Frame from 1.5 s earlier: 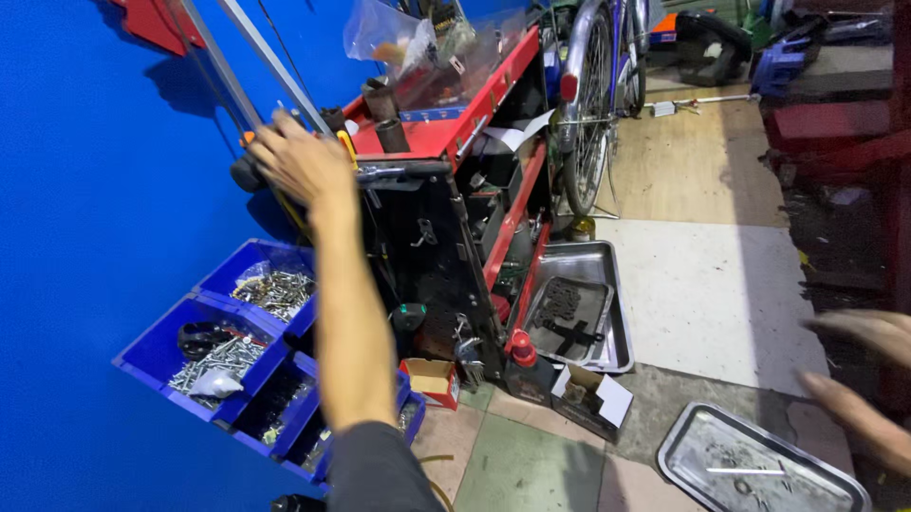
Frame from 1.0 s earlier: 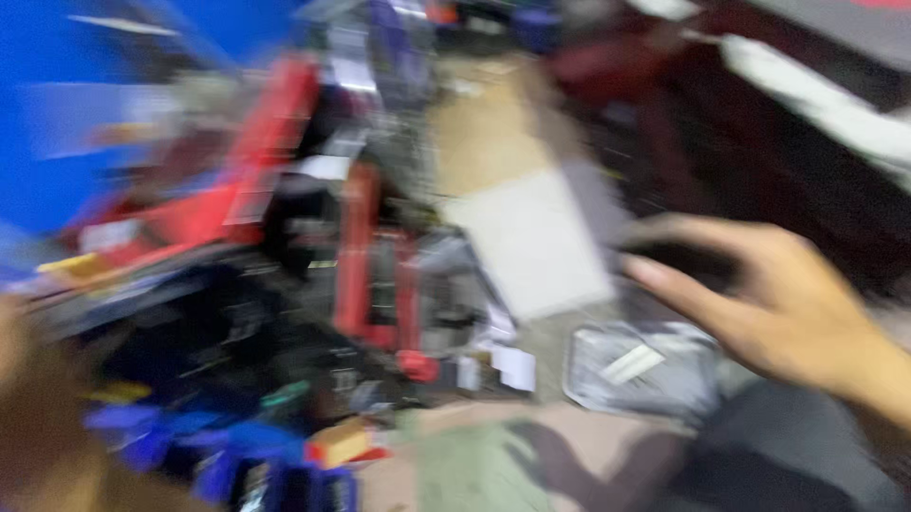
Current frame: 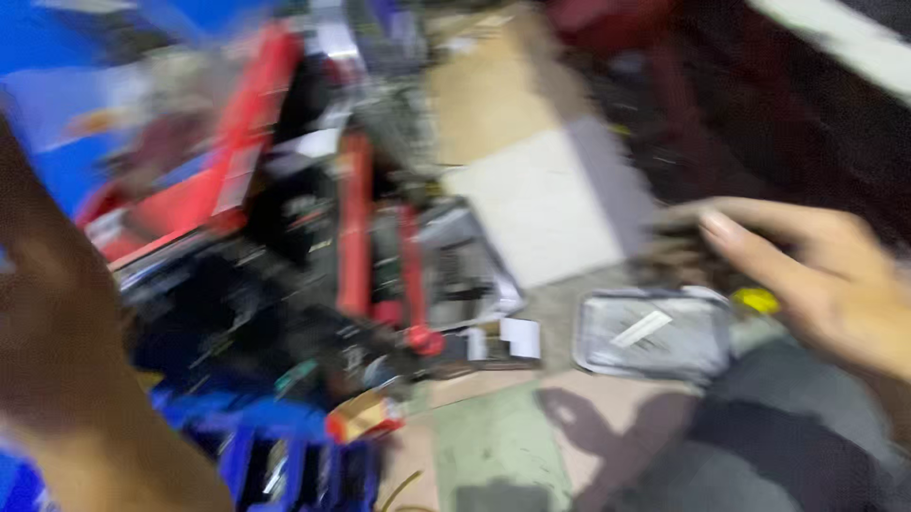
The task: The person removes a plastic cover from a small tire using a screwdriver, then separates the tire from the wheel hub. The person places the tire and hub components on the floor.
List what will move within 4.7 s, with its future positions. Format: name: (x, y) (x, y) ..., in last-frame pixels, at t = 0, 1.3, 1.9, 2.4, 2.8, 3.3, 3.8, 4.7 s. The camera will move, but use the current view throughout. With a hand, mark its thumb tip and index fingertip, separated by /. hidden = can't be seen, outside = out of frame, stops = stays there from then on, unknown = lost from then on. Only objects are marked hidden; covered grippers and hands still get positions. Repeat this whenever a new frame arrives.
small hub-motor wheel with black tire and cable: hidden (874, 426) outside (855, 436) (849, 434) (854, 430) (846, 438) (861, 437)
right hand: (725, 243)/(675, 239) outside outside outside outside outside outside outside

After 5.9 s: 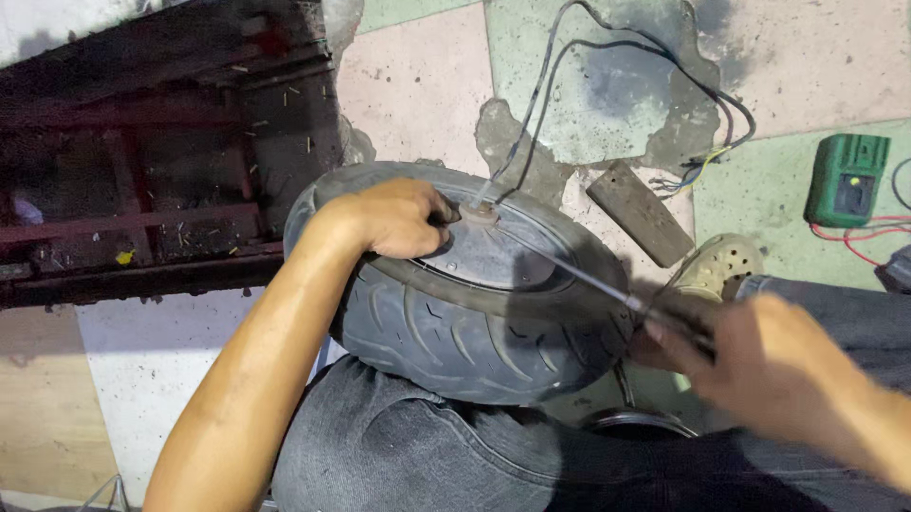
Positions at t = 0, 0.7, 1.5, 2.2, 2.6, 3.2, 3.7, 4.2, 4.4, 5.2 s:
long screwdriver with dark handle: (612, 292) (628, 292) (601, 312) (612, 300) (610, 338) (589, 305) (593, 286) (558, 340) (542, 339) (633, 177)
left hand: (440, 238)/(444, 223) (441, 238)/(449, 226) (438, 244)/(436, 226) (441, 239)/(446, 222) (436, 244)/(438, 223) (434, 243)/(441, 223) (436, 233)/(445, 212) (447, 240)/(447, 218) (447, 239)/(451, 210) (433, 191)/(422, 192)
right hand: (670, 332)/(671, 320) (667, 328)/(652, 313) (646, 362)/(647, 340) (647, 343)/(647, 326) (643, 334)/(635, 367) (630, 348)/(636, 310) (623, 332)/(647, 341) (576, 373)/(576, 382) (570, 374)/(554, 395) (632, 260)/(640, 261)

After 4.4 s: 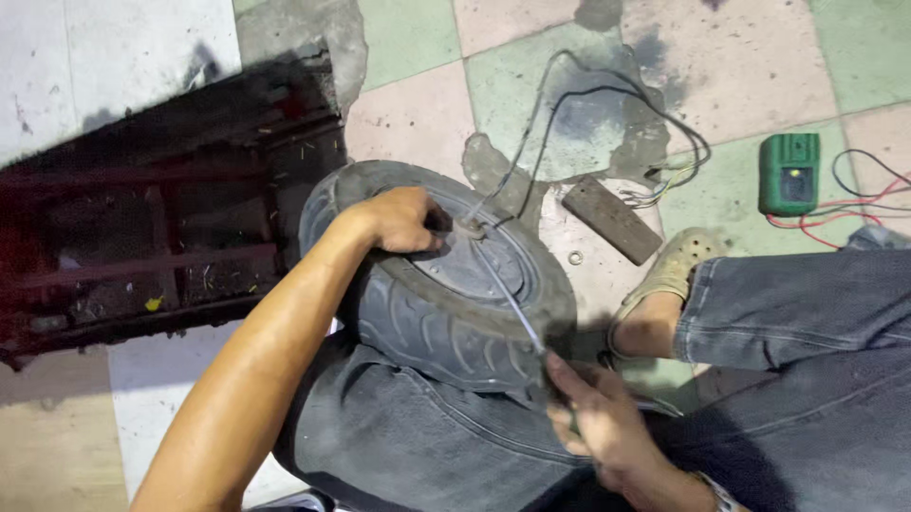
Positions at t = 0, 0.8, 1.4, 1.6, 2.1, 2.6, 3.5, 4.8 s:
small hub-motor wheel with black tire and cable: (441, 279) (460, 286) (460, 295) (465, 294) (469, 288) (463, 218) (457, 267) (453, 274)
long screwdriver with dark handle: (530, 333) (608, 177) (586, 170) (598, 186) (605, 316) (634, 214) (571, 203) (571, 203)
left hand: (439, 249)/(443, 226) (427, 213)/(419, 217) (321, 219)/(270, 218) (337, 233)/(312, 242) (401, 195)/(332, 197) (428, 231)/(309, 178) (417, 337)/(338, 319) (476, 256)/(457, 222)
right hand: (557, 363)/(545, 387) (608, 259)/(619, 263) (614, 227)/(622, 221) (619, 255)/(641, 259) (586, 337)/(591, 362) (579, 257)/(571, 266) (567, 282)/(586, 257) (480, 225)/(481, 217)

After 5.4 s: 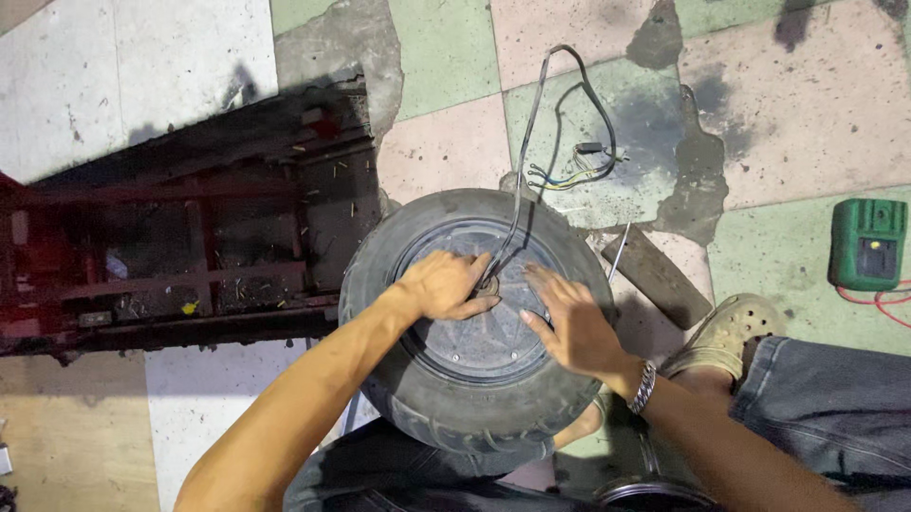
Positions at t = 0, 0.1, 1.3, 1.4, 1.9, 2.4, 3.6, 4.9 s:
small hub-motor wheel with black tire and cable: (478, 319) (477, 320) (481, 309) (482, 309) (489, 302) (493, 305) (500, 316) (503, 318)
long screwdriver with dark handle: (615, 267) (615, 267) (613, 295) (613, 294) (625, 298) (618, 279) (438, 180) (530, 194)
left hand: (494, 304)/(480, 259) (493, 304)/(479, 261) (590, 408)/(562, 372) (590, 402)/(563, 368) (591, 398)/(564, 364) (593, 396)/(567, 361) (397, 282)/(354, 280) (395, 282)/(357, 281)
right hand: (525, 316)/(528, 269) (524, 314)/(527, 269) (605, 326)/(613, 317) (603, 328)/(611, 321) (688, 333)/(695, 308) (681, 286)/(711, 265) (399, 90)/(421, 104) (559, 87)/(567, 117)

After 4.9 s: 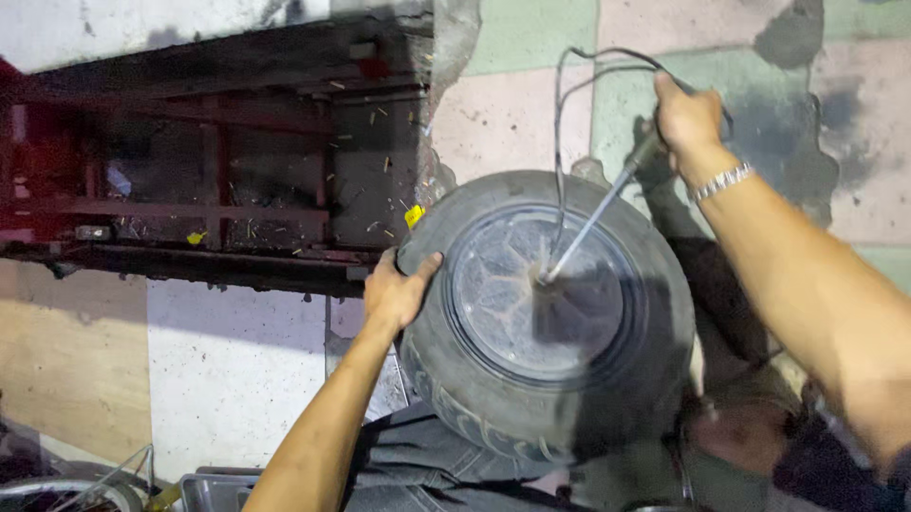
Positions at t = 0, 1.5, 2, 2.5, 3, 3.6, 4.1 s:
small hub-motor wheel with black tire and cable: (545, 313) (540, 298) (536, 299) (536, 289) (531, 296) stops
long screwdriver with dark handle: (615, 189) (667, 247) (660, 300) (632, 380) (832, 269) (774, 322) (699, 290)
left hand: (440, 258)/(394, 248) (675, 317)/(662, 314) (676, 315)/(665, 303) (669, 326)/(661, 307) (637, 283)/(636, 265) (564, 213)/(552, 222) (549, 213)/(552, 225)
right hand: (667, 70)/(666, 107) (723, 220)/(764, 226) (681, 300)/(719, 325) (650, 423)/(656, 408) outside (842, 364)/(839, 331) (763, 295)/(766, 273)

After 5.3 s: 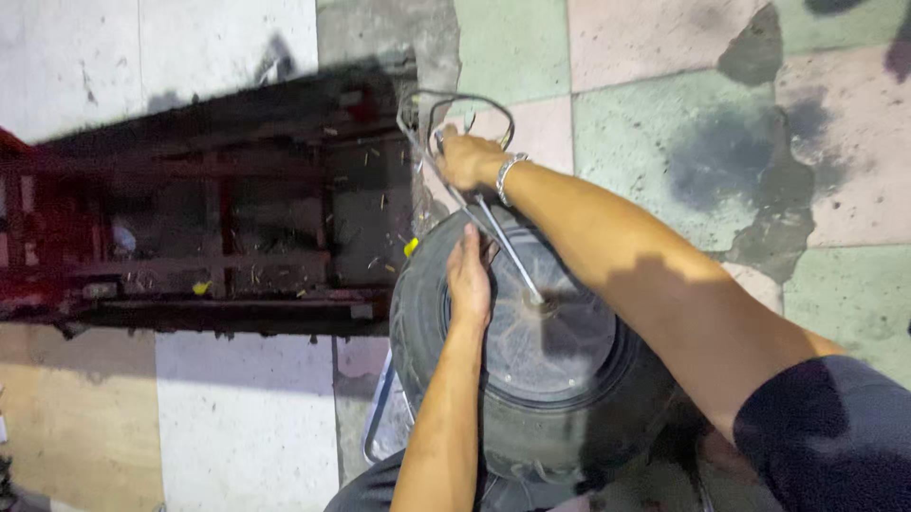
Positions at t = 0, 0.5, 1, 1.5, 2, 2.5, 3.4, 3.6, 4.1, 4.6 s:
small hub-motor wheel with black tire and cable: (532, 341) (534, 340) (535, 342) (538, 329) (538, 331) (536, 325) (533, 321) (535, 317) (537, 319) (537, 330)
long screwdriver with dark handle: (491, 222) (496, 226) (507, 220) (717, 99) outside (708, 282) (623, 311) (616, 393) (631, 404) (584, 385)
left hand: (467, 230)/(484, 227) (467, 229)/(485, 223) (470, 237)/(485, 231) (510, 225)/(511, 233) (648, 341)/(634, 333) (651, 340)/(640, 332) (654, 341)/(643, 327) (648, 346)/(642, 327) (693, 418)/(694, 362) (493, 320)/(477, 311)
right hand: (426, 156)/(445, 124) (443, 153)/(457, 107) (453, 160)/(476, 143) outside (865, 247)/(875, 220) (781, 288)/(780, 263) (640, 327)/(646, 321) (640, 441)/(631, 374) (657, 485)/(667, 432) (585, 447)/(604, 440)

